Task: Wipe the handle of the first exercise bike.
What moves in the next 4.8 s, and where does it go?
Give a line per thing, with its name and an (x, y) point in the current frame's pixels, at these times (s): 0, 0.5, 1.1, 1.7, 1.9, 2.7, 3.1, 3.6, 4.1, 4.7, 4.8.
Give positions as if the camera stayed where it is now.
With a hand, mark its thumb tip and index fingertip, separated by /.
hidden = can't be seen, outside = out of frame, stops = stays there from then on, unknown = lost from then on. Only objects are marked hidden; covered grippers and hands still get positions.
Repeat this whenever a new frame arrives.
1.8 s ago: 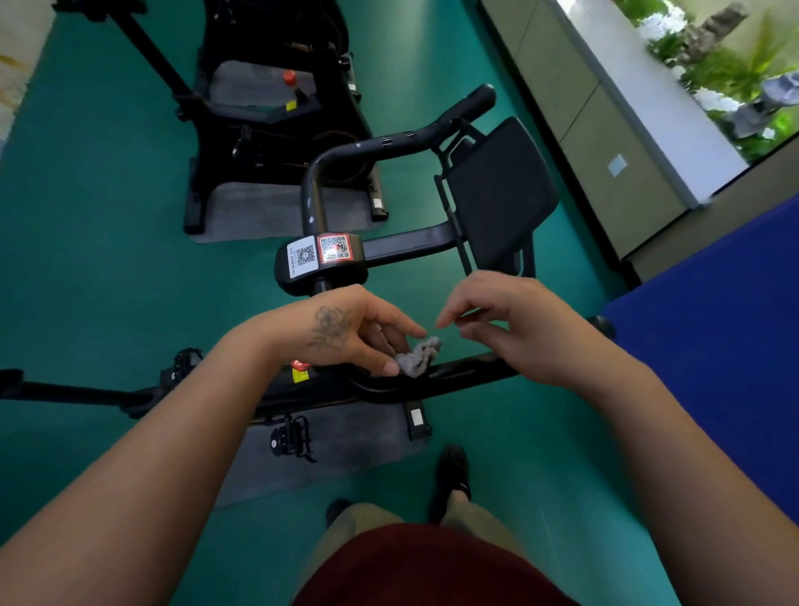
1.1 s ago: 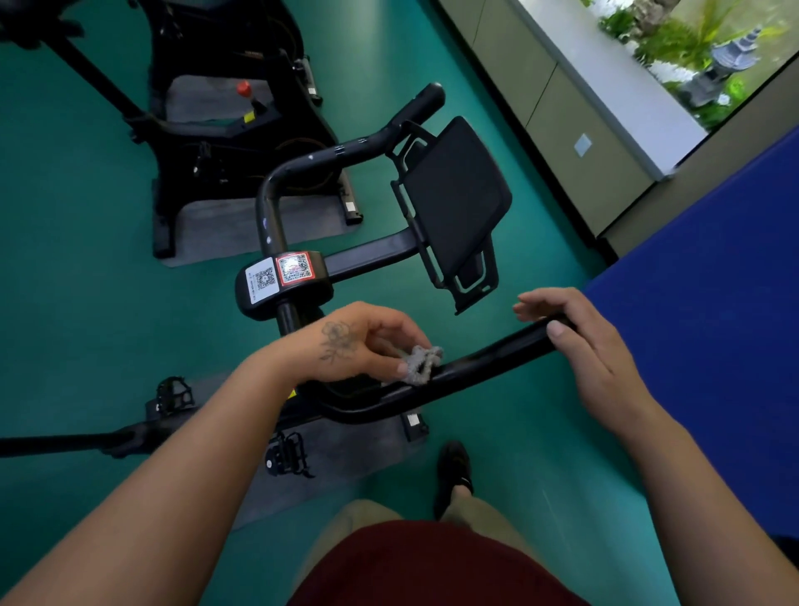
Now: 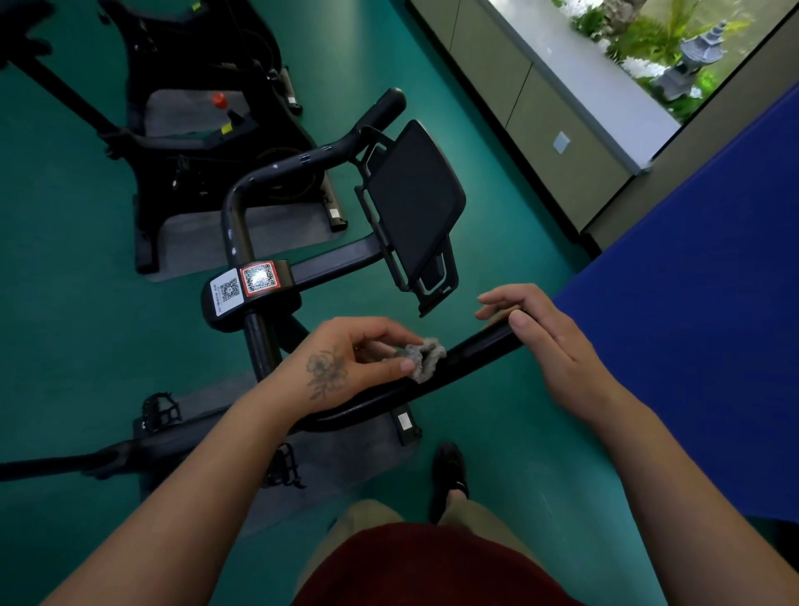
small gray cleaning cloth: (424, 359) (452, 350) (483, 335) (516, 303) (532, 291) (567, 344) (561, 360) (579, 361) (540, 387) (530, 385) (521, 380)
left hand: (412, 363)/(420, 343) (438, 358)/(448, 336) (464, 343)/(476, 316) (501, 317)/(501, 292) (523, 306)/(515, 269) (487, 366)/(476, 296) (479, 386)/(473, 307) (486, 381)/(475, 303) (478, 391)/(478, 314) (418, 412)/(458, 321) (417, 409)/(457, 318)
right hand: (511, 315)/(481, 303) (521, 303)/(486, 299) (543, 253)/(466, 296) (532, 277)/(492, 290) (527, 297)/(512, 283) (551, 348)/(557, 328) (541, 356)/(555, 338) (596, 338)/(597, 338) (603, 358)/(566, 366) (521, 373)/(553, 371) (507, 369)/(540, 367)

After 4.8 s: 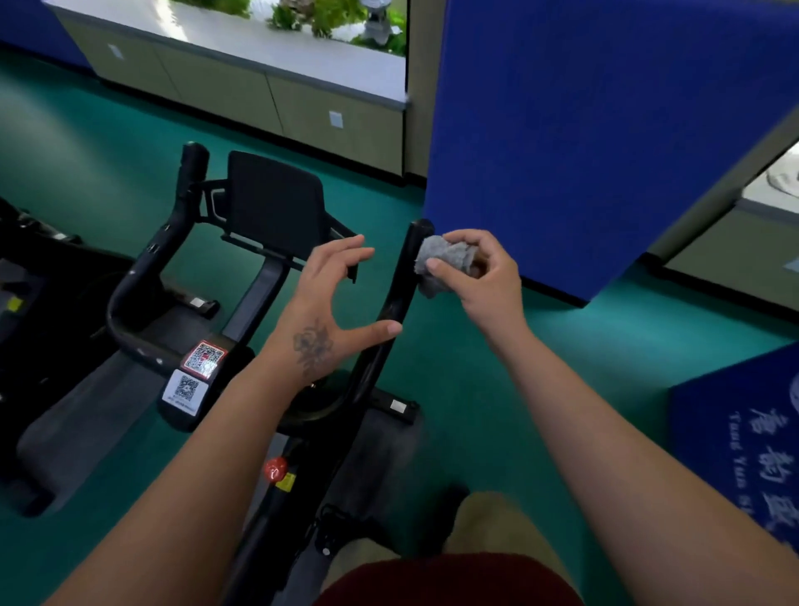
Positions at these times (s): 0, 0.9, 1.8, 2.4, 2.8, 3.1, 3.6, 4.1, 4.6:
small gray cleaning cloth: (444, 264) (431, 295) (425, 302) (416, 329) (396, 373) (403, 355) (393, 388) (377, 412) (372, 419)
left hand: (401, 324)/(376, 255) (419, 329)/(373, 252) (382, 375)/(360, 278) (315, 413)/(308, 314) (309, 420)/(309, 324) (304, 429)/(309, 330) (296, 433)/(312, 343) (246, 429)/(256, 350) (230, 438)/(221, 342)
right hand: (431, 263)/(448, 247) (419, 299)/(431, 282) (416, 300)/(425, 288) (405, 324)/(415, 311) (382, 368)/(396, 356) (391, 350)/(403, 336) (378, 389)/(395, 372) (364, 412)/(383, 398) (358, 417)/(376, 406)

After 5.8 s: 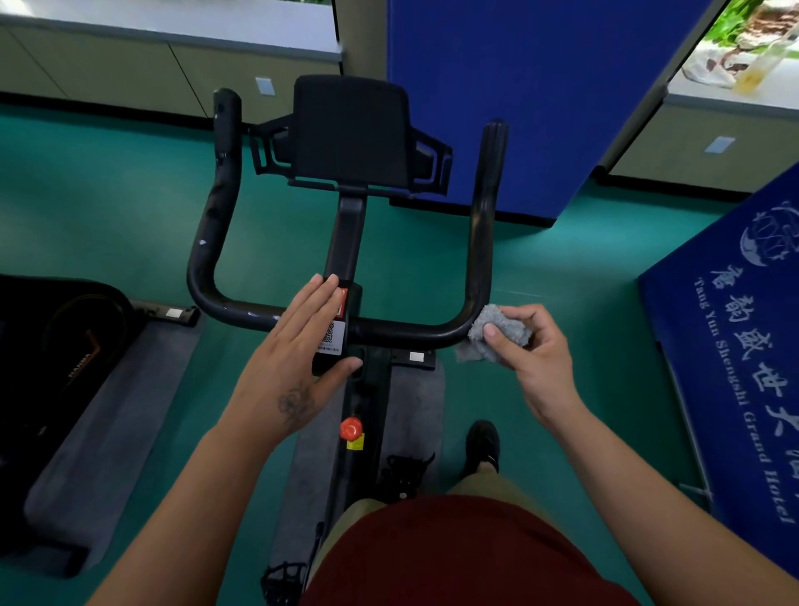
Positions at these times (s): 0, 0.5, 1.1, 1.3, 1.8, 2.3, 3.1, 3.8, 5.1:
small gray cleaning cloth: (494, 335) (495, 334) (430, 374) (426, 370) (394, 368) (388, 365) (372, 365) (529, 227) (478, 200)
left hand: (356, 355)/(335, 287) (355, 351)/(331, 290) (355, 350)/(332, 289) (356, 352)/(332, 288) (352, 359)/(331, 290) (336, 368)/(333, 289) (335, 369)/(336, 289) (378, 340)/(337, 286) (384, 331)/(340, 283)
right hand: (488, 332)/(499, 320) (481, 336)/(500, 320) (421, 374)/(451, 361) (421, 366)/(447, 364) (397, 362)/(424, 365) (388, 360)/(417, 364) (365, 359)/(397, 357) (532, 229)/(546, 199) (487, 228)/(469, 211)

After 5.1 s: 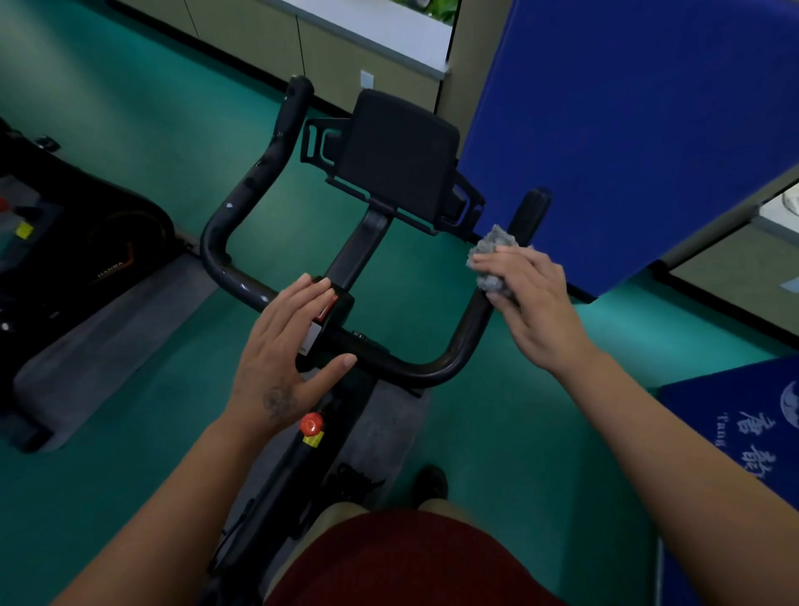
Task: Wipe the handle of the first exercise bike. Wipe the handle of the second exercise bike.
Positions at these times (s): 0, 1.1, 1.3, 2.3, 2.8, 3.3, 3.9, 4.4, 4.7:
small gray cleaning cloth: (493, 259) (392, 370) (370, 369) (354, 326) (394, 324) (429, 382) (362, 586) outside outside
left hand: (353, 350)/(330, 290) (332, 363)/(324, 293) (325, 368)/(322, 291) (309, 371)/(309, 297) (345, 367)/(341, 297) (404, 394)/(391, 358) outside outside unknown
right hand: (492, 289)/(481, 265) (393, 377)/(390, 341) (374, 372)/(370, 334) (341, 327)/(355, 311) (400, 313)/(407, 300) (416, 413)/(423, 354) (361, 557)/(352, 547) outside outside

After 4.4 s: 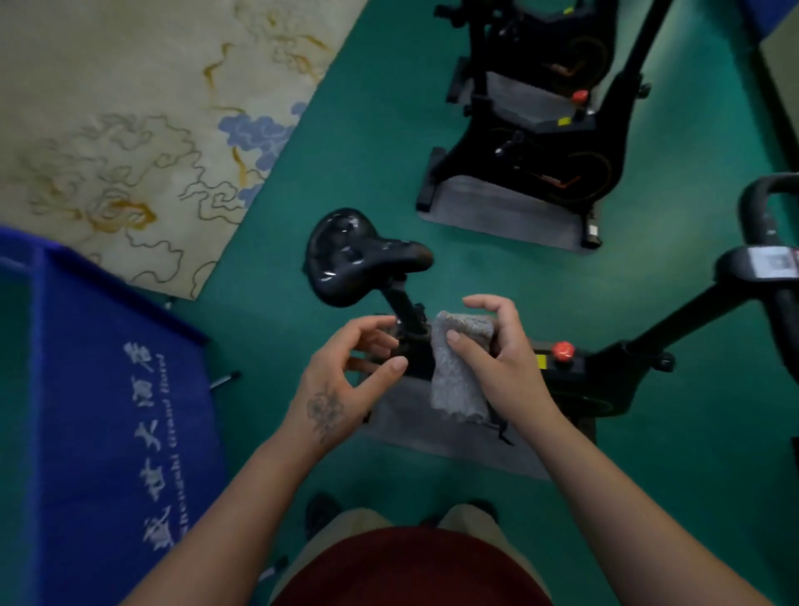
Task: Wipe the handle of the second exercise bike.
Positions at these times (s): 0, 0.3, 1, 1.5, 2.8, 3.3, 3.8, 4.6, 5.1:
small gray cleaning cloth: (459, 365) (310, 359) (247, 209) (252, 121) (420, 23) (490, 10) (563, 64) (780, 101) outside
left hand: (399, 359)/(394, 322) (219, 358)/(222, 319) (171, 220)/(173, 195) (195, 119)/(202, 102) outside outside (599, 2)/(644, 21) outside outside
right hand: (451, 333)/(463, 306) (316, 331)/(311, 323) (235, 199)/(252, 173) (239, 129)/(257, 96) (418, 17)/(441, 16) (494, 3)/(514, 9) (567, 65)/(588, 64) (780, 113)/outside outside

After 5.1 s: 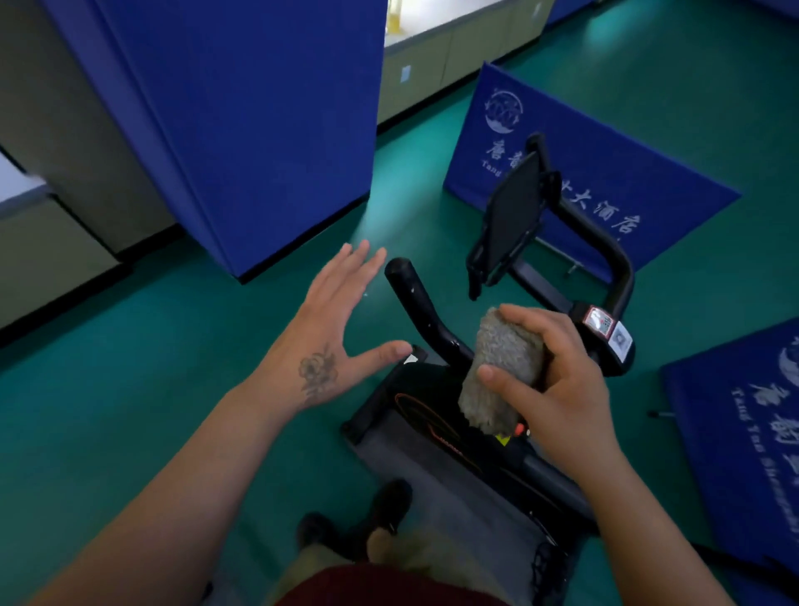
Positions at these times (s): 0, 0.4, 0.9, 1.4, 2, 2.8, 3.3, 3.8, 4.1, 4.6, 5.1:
small gray cleaning cloth: (501, 371) (489, 296) (451, 301) (421, 276) (389, 286) (407, 320) (408, 315) (405, 324) (421, 353) (430, 390) (451, 405)
left hand: (410, 341)/(380, 250) (424, 341)/(408, 233) (407, 347)/(432, 237) (376, 331)/(417, 233) (332, 312)/(374, 234) (365, 320)/(422, 235) (372, 339)/(442, 251) (368, 343)/(446, 261) (371, 334)/(446, 270) (404, 335)/(470, 289) (420, 345)/(475, 298)
right hand: (484, 372)/(502, 316) (476, 294)/(491, 243) (433, 301)/(454, 252) (415, 257)/(442, 230) (386, 262)/(406, 246) (411, 300)/(425, 283) (412, 291)/(425, 279) (413, 300)/(426, 290) (433, 327)/(445, 321) (436, 371)/(458, 362) (458, 387)/(478, 375)

